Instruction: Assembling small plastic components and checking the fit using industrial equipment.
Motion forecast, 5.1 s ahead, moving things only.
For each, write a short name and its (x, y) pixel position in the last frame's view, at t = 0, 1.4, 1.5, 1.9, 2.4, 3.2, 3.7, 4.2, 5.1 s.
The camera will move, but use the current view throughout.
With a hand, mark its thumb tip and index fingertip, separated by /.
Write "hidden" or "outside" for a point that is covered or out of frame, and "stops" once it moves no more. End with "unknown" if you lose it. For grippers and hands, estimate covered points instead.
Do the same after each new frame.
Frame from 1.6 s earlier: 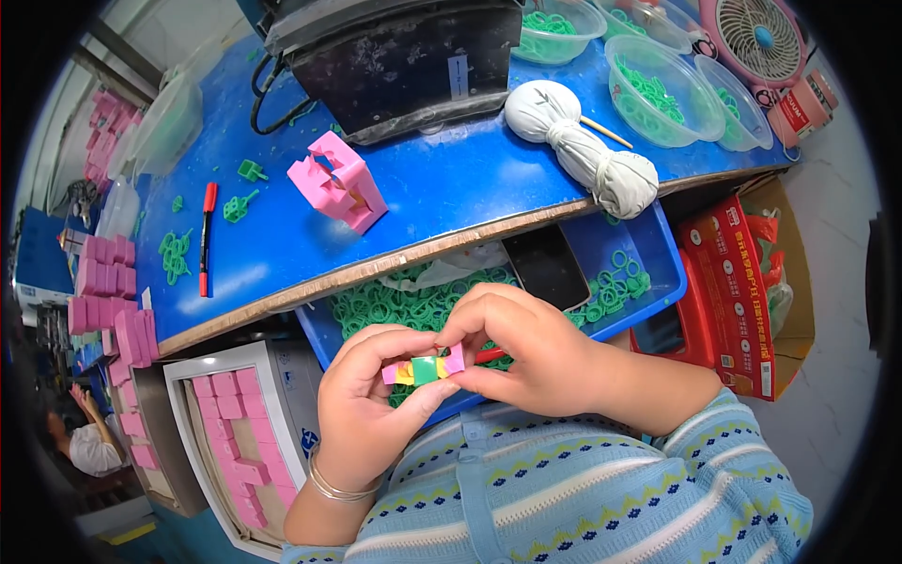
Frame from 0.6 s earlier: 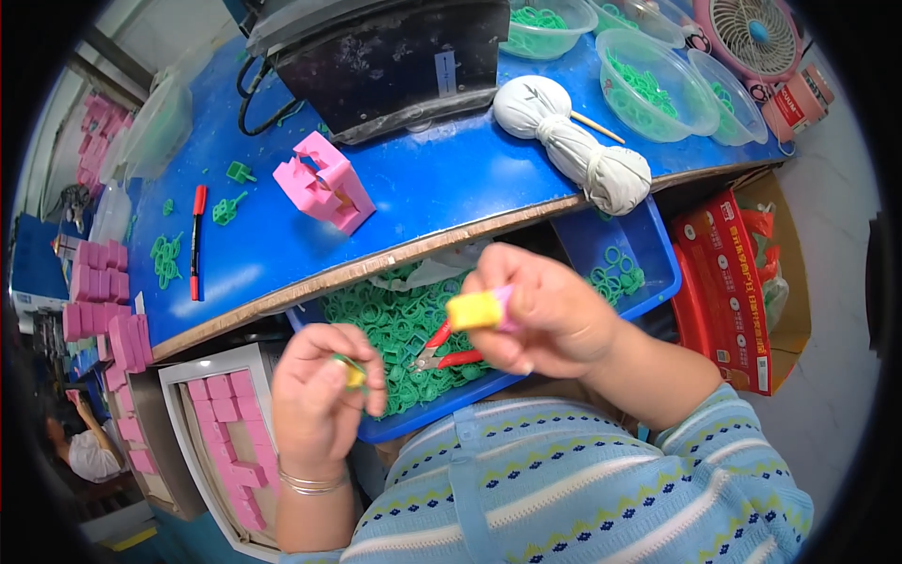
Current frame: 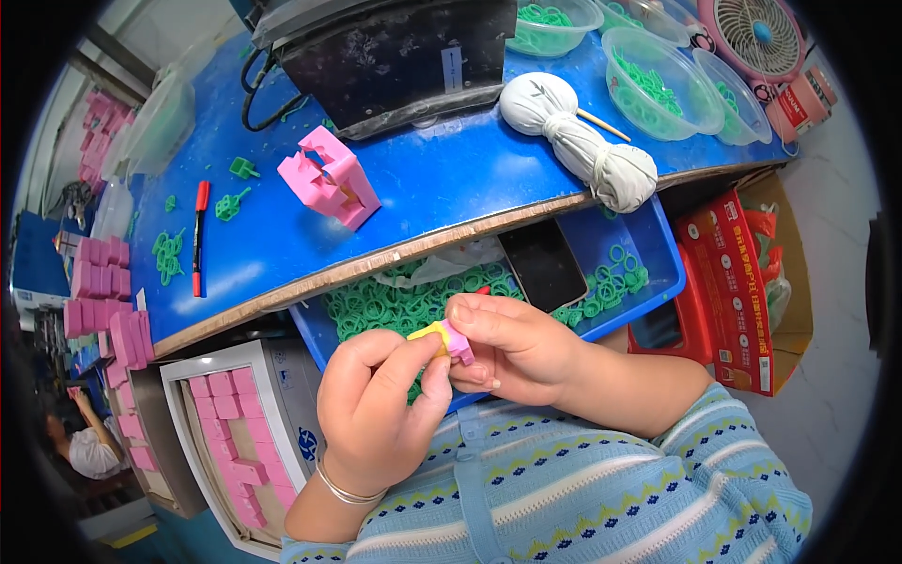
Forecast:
pink and yellow mold insert: hidden (404, 332) (399, 339) (405, 347) (424, 355) (400, 346) (397, 354) (401, 353) (409, 355)
pink and yellow mold insert with wide end: (444, 340) (484, 389) (489, 391) (502, 392) (474, 354) (459, 387) (460, 382) (461, 377) (465, 352)
green molded ring piece: hidden (427, 326) (423, 332) (425, 334) (443, 345) (417, 331) (407, 338) (419, 347) hidden
left hand: (439, 366)/(435, 340) (414, 356)/(397, 309) (413, 361)/(393, 319) (410, 360)/(390, 335) (429, 376)/(413, 351) (410, 365)/(380, 350) (400, 362)/(380, 347) (384, 364)/(379, 352) (383, 366)/(387, 358)
right hand: (460, 300)/(462, 339) (427, 362)/(443, 373) (429, 360)/(441, 381) (439, 358)/(448, 387) (424, 378)/(425, 354) (416, 340)/(416, 341) (422, 350)/(402, 309) (430, 339)/(400, 326) (418, 377)/(389, 329)

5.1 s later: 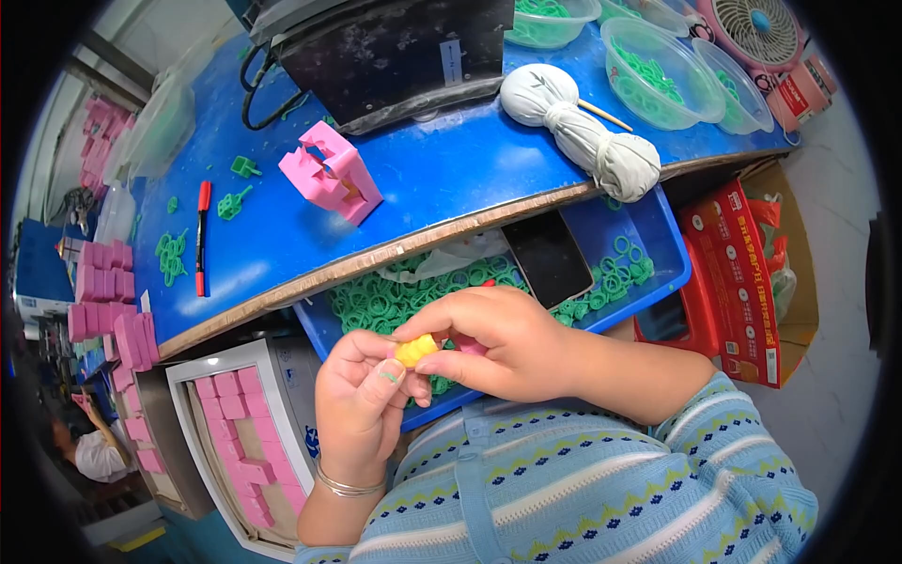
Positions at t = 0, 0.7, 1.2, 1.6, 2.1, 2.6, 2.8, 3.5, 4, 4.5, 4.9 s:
pink and yellow mold insert: (414, 351) (418, 351) (412, 360) (387, 345) (379, 323) (387, 338) hidden hidden hidden hidden hidden
pink and yellow mold insert with wide end: (471, 347) (485, 343) (482, 358) (462, 167) (447, 188) (447, 188) (447, 188) (447, 188) hidden hidden hidden
white tied cloth powder bag: (579, 131) (579, 131) (579, 131) (579, 131) (560, 111) (451, 296) (431, 320) (587, 121) (486, 286) (452, 304) (438, 316)
left hand: (388, 363)/(393, 354) (406, 366)/(394, 354) (426, 384)/(385, 360) (385, 362)/(382, 331) (377, 335)/(390, 296) (402, 344)/(401, 290) (415, 343)/(415, 288) (452, 231)/(430, 187) (409, 248)/(446, 232) (381, 283)/(423, 260) (359, 289)/(422, 295)
right hand: (424, 373)/(393, 324) (435, 356)/(403, 338) (441, 366)/(407, 335) (455, 185)/(453, 152) (564, 159)/(556, 99) (503, 338)/(475, 291) (461, 359)/(416, 328) (600, 192)/(609, 122) (534, 333)/(516, 299) (498, 340)/(474, 302) (489, 356)/(452, 330)

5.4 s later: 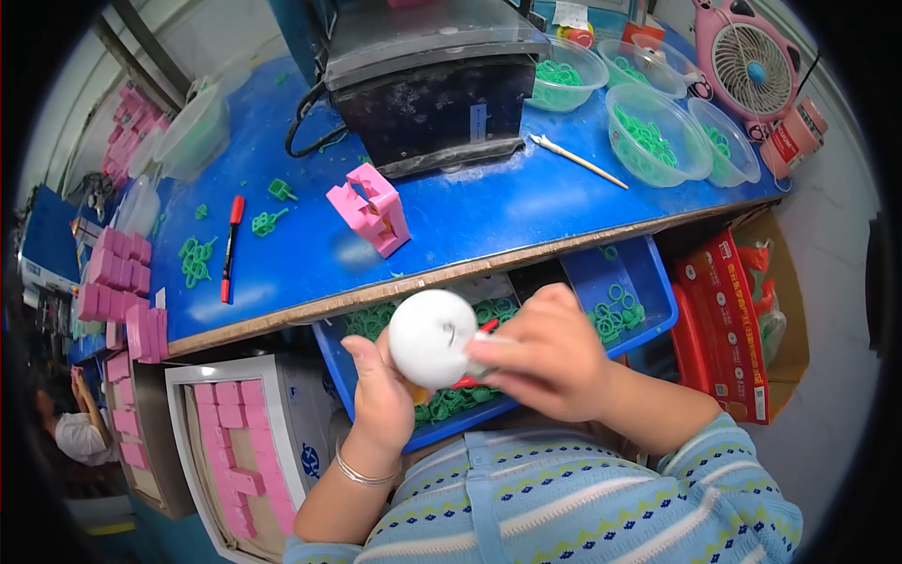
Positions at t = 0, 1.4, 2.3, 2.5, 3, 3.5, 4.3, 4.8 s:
pink and yellow mold insert: hidden (437, 345) (441, 346) (445, 348) (452, 323) (486, 325) (490, 353) (468, 356)
pink and yellow mold insert with wide end: hidden (392, 326) (381, 342) (401, 350) (416, 349) (432, 345) (432, 362) (451, 376)
white tied cloth powder bag: (452, 343) (566, 261) (564, 202) stops
left hand: (339, 334)/(436, 325) (414, 345)/(422, 322) (430, 349)/(409, 340) (433, 362)/(424, 344) (439, 365)/(439, 337) (447, 366)/(449, 333) (429, 377)/(418, 347) (440, 392)/(433, 359)
right hand: (496, 382)/(476, 349) (578, 323)/(595, 268) (491, 335)/(503, 293) (457, 373)/(465, 337) (474, 349)/(468, 313) (501, 319)/(488, 300) (500, 359)/(499, 349) (495, 370)/(488, 357)

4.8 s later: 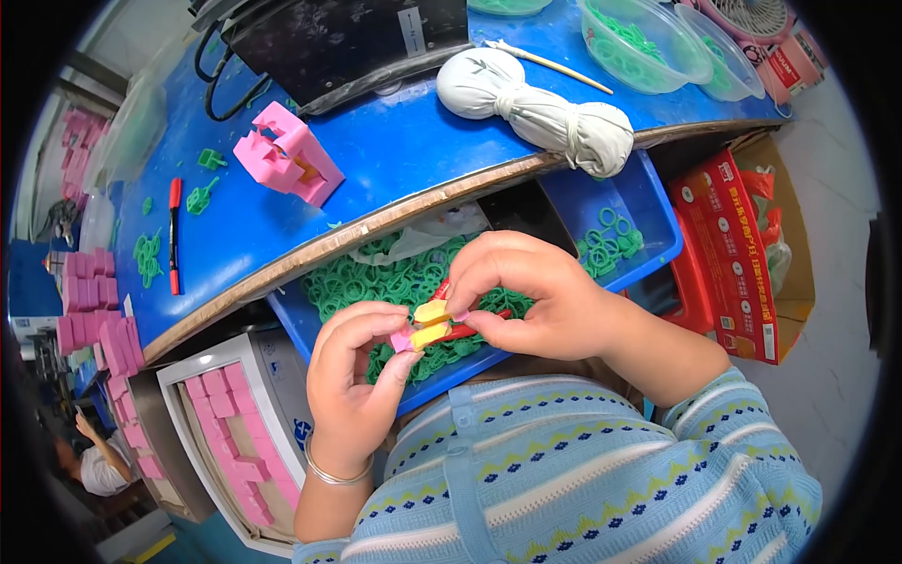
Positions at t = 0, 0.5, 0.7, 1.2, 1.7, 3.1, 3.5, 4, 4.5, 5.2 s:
pink and yellow mold insert: (437, 310) (435, 324) (432, 322) (431, 315) (428, 326) (439, 341) (460, 319) (445, 331) (477, 287) hidden
pink and yellow mold insert with wide end: (419, 337) (398, 327) (398, 326) (400, 327) (389, 324) (398, 340) (420, 316) (408, 329) (444, 273) (401, 315)
left hand: (413, 354)/(396, 318) (399, 346)/(377, 298) (392, 344)/(380, 296) (390, 341)/(386, 296) (364, 331)/(376, 293) (414, 362)/(378, 290) (409, 484)/(345, 416) outside/(467, 455) (436, 366)/(417, 314) (414, 338)/(400, 299)
right hand: (471, 322)/(460, 310) (458, 337)/(438, 313) (453, 332)/(435, 307) (451, 329)/(434, 305) (449, 352)/(442, 338) (442, 351)/(432, 318) (454, 338)/(452, 302) (448, 346)/(437, 305) (473, 304)/(454, 264) (444, 304)/(404, 298)

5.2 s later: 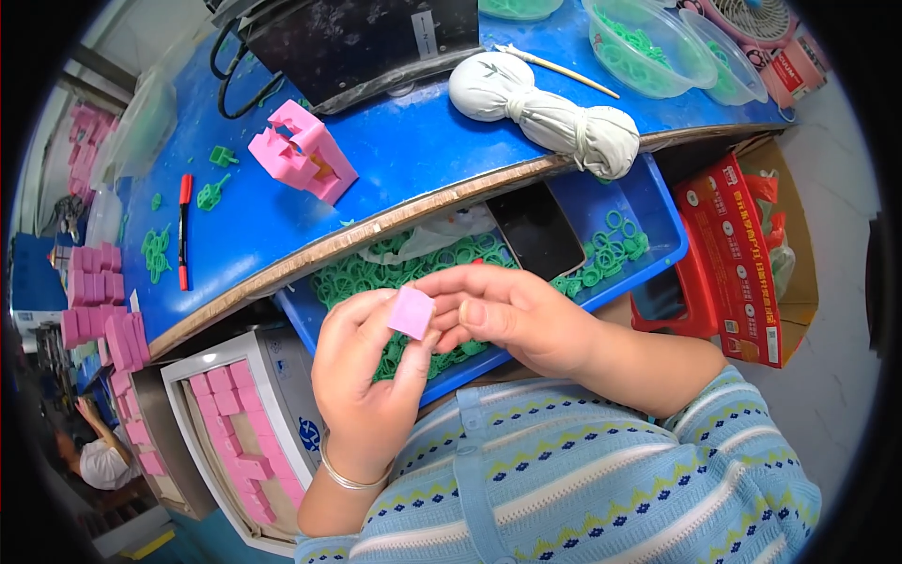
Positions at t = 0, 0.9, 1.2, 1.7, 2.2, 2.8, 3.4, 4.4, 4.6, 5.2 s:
pink and yellow mold insert: hidden (430, 303) (432, 315) (445, 284) (298, 114) (430, 165) (423, 159) (404, 126) (404, 126) hidden
pink and yellow mold insert with wide end: (411, 312) (454, 334) (436, 346) (447, 313) (293, 154) (419, 199) (412, 192) (400, 152) hidden hidden
pink hinged rubber mold: (303, 154) (303, 154) (303, 154) (303, 154) (328, 214) (356, 208) (356, 201) (344, 174) (317, 153) (374, 217)
white tied cloth powder bag: (545, 113) (545, 113) (545, 113) (545, 113) (545, 113) (545, 113) (545, 113) (398, 238) (372, 226) (310, 69)
left hand: (424, 335)/(410, 296) (439, 346)/(409, 292) (409, 322)/(418, 275) (369, 276)/(286, 224) (360, 219)/(323, 159) (306, 226)/(279, 171) (425, 258)/(292, 143) (395, 242)/(281, 139) (409, 269)/(275, 148) (405, 283)/(263, 160)
right hand: (454, 301)/(414, 295) (462, 348)/(412, 284) (451, 352)/(424, 283) (466, 318)/(438, 260) (303, 174)/(313, 100) (419, 217)/(427, 152) (427, 197)/(429, 134) (450, 269)/(405, 246) (443, 272)/(383, 247) (380, 201)/(305, 136)

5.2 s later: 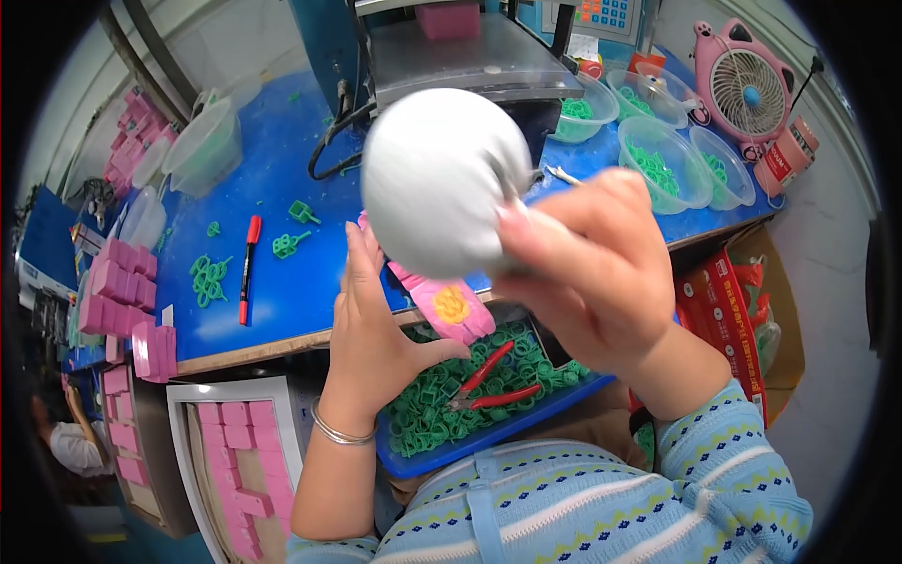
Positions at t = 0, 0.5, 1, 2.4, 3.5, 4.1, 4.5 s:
pink and yellow mold insert with wide end: hidden hidden hidden (468, 249) (453, 272) (433, 282) (431, 281)
pink hinged rubber mold: (437, 296) (446, 291) (436, 283) (429, 252) (418, 280) (411, 280) (411, 280)
white tied cloth powder bag: (465, 190) (427, 241) (436, 206) (588, 215) stops
left hand: (458, 354)/(361, 230) (461, 347)/(356, 220) (463, 348)/(351, 216) (459, 331)/(357, 213) (389, 274)/(389, 241) (410, 297)/(390, 241) (433, 317)/(393, 235)
right hand: (492, 293)/(470, 244) (455, 277)/(438, 245) (467, 203)/(463, 205) (474, 256)/(462, 211) (455, 282)/(451, 211) (445, 313)/(437, 249) (446, 311)/(440, 263)

